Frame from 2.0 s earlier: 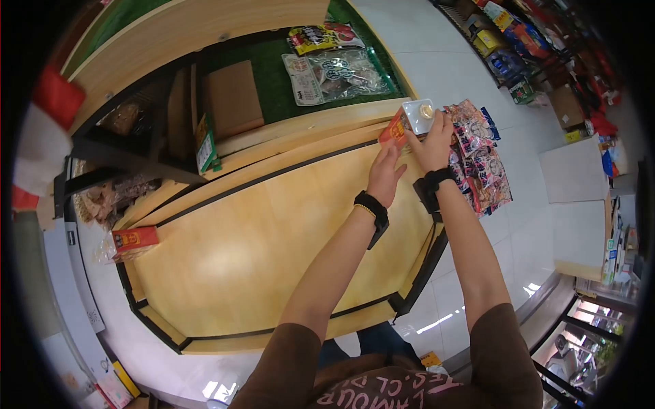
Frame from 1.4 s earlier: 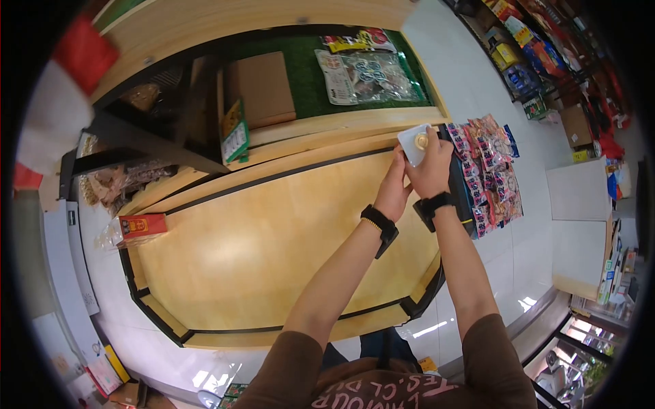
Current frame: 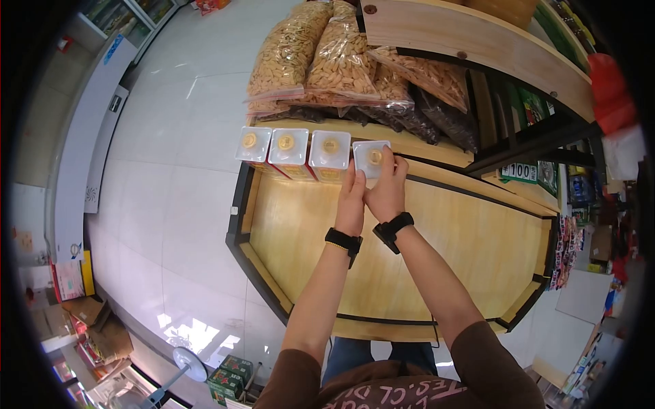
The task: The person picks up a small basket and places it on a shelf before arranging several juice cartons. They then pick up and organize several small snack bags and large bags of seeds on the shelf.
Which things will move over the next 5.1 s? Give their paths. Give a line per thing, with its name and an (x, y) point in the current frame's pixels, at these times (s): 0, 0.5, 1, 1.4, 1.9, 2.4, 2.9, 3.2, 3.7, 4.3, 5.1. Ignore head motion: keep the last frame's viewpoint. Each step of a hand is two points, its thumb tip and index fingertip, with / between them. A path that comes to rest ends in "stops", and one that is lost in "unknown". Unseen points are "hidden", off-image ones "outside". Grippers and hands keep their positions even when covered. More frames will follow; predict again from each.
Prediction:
red carton with clear top: (370, 161) (370, 161) (367, 161) (368, 161) (369, 160) (369, 155) (367, 156) (367, 159) (365, 159) (357, 160) (357, 160)
left hand: (359, 172)/(357, 162) (332, 186)/(306, 182) (247, 165)/(260, 158) (259, 159)/(265, 154) (264, 172)/(277, 165) (283, 177)/(288, 183) (305, 173)/(321, 176) (263, 169)/(277, 159) (310, 199)/(315, 197) (442, 354)/(451, 343) (494, 370)/(493, 372)
right hand: (363, 178)/(388, 148) (366, 181)/(386, 144) (368, 180)/(381, 140) (369, 180)/(384, 143) (367, 178)/(383, 143) (369, 173)/(384, 138) (366, 175)/(383, 140) (365, 176)/(383, 141) (370, 180)/(387, 144) (448, 388)/(447, 380) (502, 382)/(505, 375)

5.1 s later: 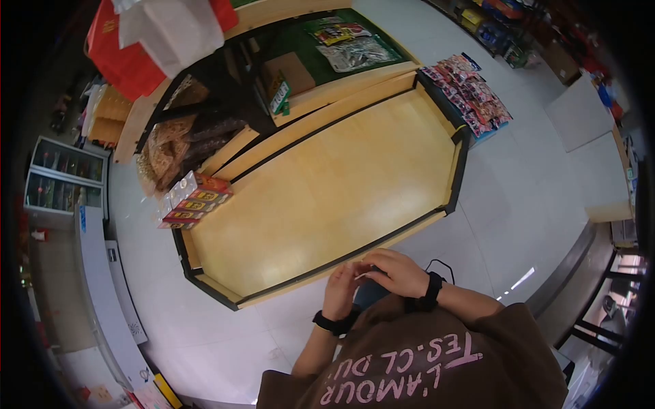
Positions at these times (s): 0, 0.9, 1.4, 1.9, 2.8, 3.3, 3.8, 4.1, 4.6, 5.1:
pink and blue snack bag: (475, 94) (475, 94) (475, 94) (476, 93) (450, 141) (416, 181) (416, 196) stops
left hand: (348, 263)/(361, 268) (455, 160)/(457, 161) (496, 127)/(491, 128) (480, 91)/(466, 93) (455, 136)/(439, 135) (413, 179)/(402, 178) (414, 193)/(405, 191) (410, 195)/(397, 201) (486, 116)/(481, 116) (463, 73)/(451, 75)
right hand: (371, 274)/(367, 264) (481, 153)/(476, 148) (500, 98)/(498, 90) (486, 90)/(485, 84) (470, 141)/(465, 136) (494, 83)/(487, 75) (513, 66)/(510, 63) (523, 66)/(520, 65) (493, 83)/(487, 80) (472, 68)/(470, 67)

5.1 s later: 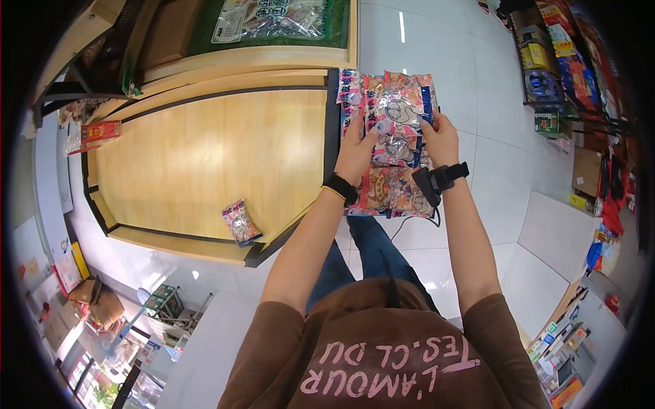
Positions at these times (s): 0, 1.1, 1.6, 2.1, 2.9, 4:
pink and blue snack bag: (242, 222) (242, 222) (242, 222) (244, 222) (255, 217) (249, 218)
pink and blue snack bag: (397, 109) (277, 212) (271, 214) (277, 204) (287, 200) (280, 198)
left hand: (376, 128)/(363, 114) (242, 229)/(238, 215) (238, 223)/(237, 213) (230, 217)/(228, 211) (238, 209)/(242, 204) (277, 209)/(284, 207)
right hand: (423, 121)/(428, 115) (287, 214)/(286, 198) (262, 224)/(256, 200) (272, 205)/(271, 195) (278, 200)/(262, 191) (331, 247)/(325, 235)

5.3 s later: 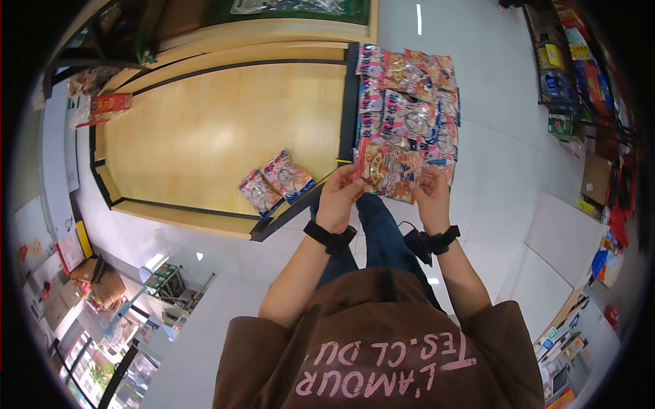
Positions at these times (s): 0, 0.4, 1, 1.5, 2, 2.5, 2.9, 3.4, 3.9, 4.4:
orange and red snack bag: (391, 170) (304, 163) (314, 141) (311, 146) (306, 143) stops
pink and blue snack bag: (409, 118) (409, 118) (409, 118) (409, 118) (409, 118) (412, 124) (393, 137) (287, 162) (252, 173) (356, 145)
left hand: (359, 181)/(357, 167) (280, 164)/(269, 151) (303, 143)/(295, 128) (304, 145)/(292, 132) (381, 140)/(370, 123) (395, 127)/(381, 110) (379, 143)/(366, 124) (272, 166)/(266, 150) (235, 173)/(234, 160) (337, 155)/(331, 134)
right hand: (411, 184)/(422, 170) (325, 193)/(336, 173) (306, 171)/(311, 151) (298, 186)/(298, 170) (424, 143)/(433, 128) (432, 126)/(442, 116) (411, 144)/(419, 131) (308, 165)/(316, 147) (273, 179)/(277, 164) (383, 155)/(386, 140)

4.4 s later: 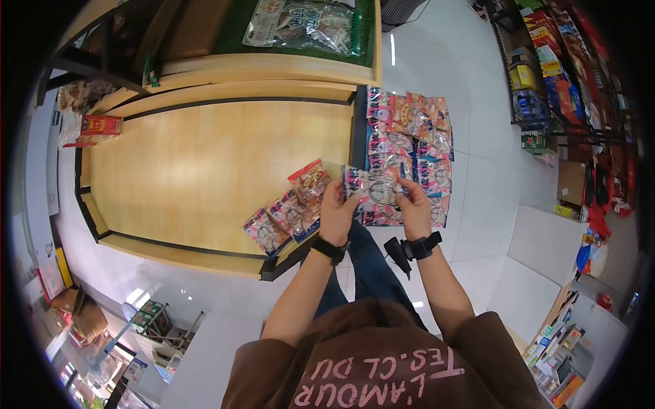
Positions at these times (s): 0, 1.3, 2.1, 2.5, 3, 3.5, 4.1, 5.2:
orange and red snack bag: (311, 182) (316, 182) (338, 198) (398, 197) (398, 199) (392, 199) stops
pink and blue snack bag: (372, 186) (403, 158) stops
left hand: (359, 196)/(352, 177) (305, 181)/(293, 168) (310, 208)/(308, 202) (373, 211)/(370, 199) (364, 214)/(358, 199) (352, 213)/(347, 200) (391, 167)/(376, 144) (278, 214)/(273, 209)
right hand: (397, 194)/(398, 180) (313, 200)/(321, 191) (352, 216)/(360, 194) (410, 210)/(417, 191) (411, 196)/(423, 178) (408, 169)/(423, 149) (431, 131)/(438, 121) (429, 156)/(428, 142)

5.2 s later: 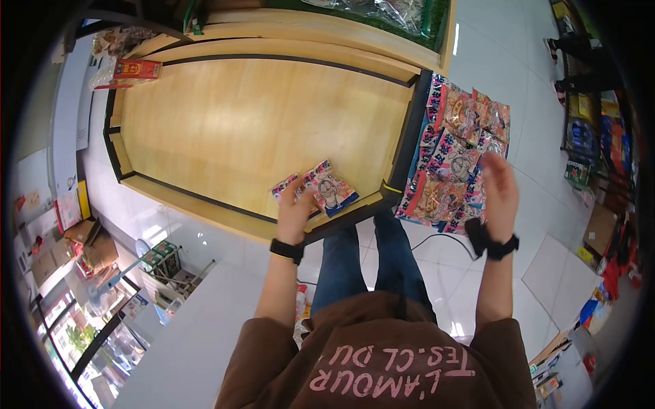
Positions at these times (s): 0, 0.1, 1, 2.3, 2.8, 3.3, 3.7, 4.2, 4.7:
pink and blue snack bag: (289, 192) (300, 204) (303, 206) (303, 206) (303, 206) (290, 201) (292, 198) (352, 223) (505, 177)
pink and blue snack bag: (330, 188) (330, 188) (331, 178) (486, 197) (479, 206) stops
left hand: (311, 189)/(307, 181) (294, 186)/(291, 179) (317, 165)/(319, 162) (483, 232)/(480, 206) (388, 234)/(380, 209) (278, 187)/(275, 187) (282, 193)/(278, 186) (325, 230)/(324, 218) (488, 197)/(485, 181)
right hand: (486, 169)/(488, 153) (423, 203)/(424, 183) (341, 189)/(349, 175) (495, 210)/(499, 200) (495, 216)/(508, 204) (301, 220)/(312, 200) (294, 211)/(303, 195) (371, 237)/(398, 201) (516, 190)/(527, 168)

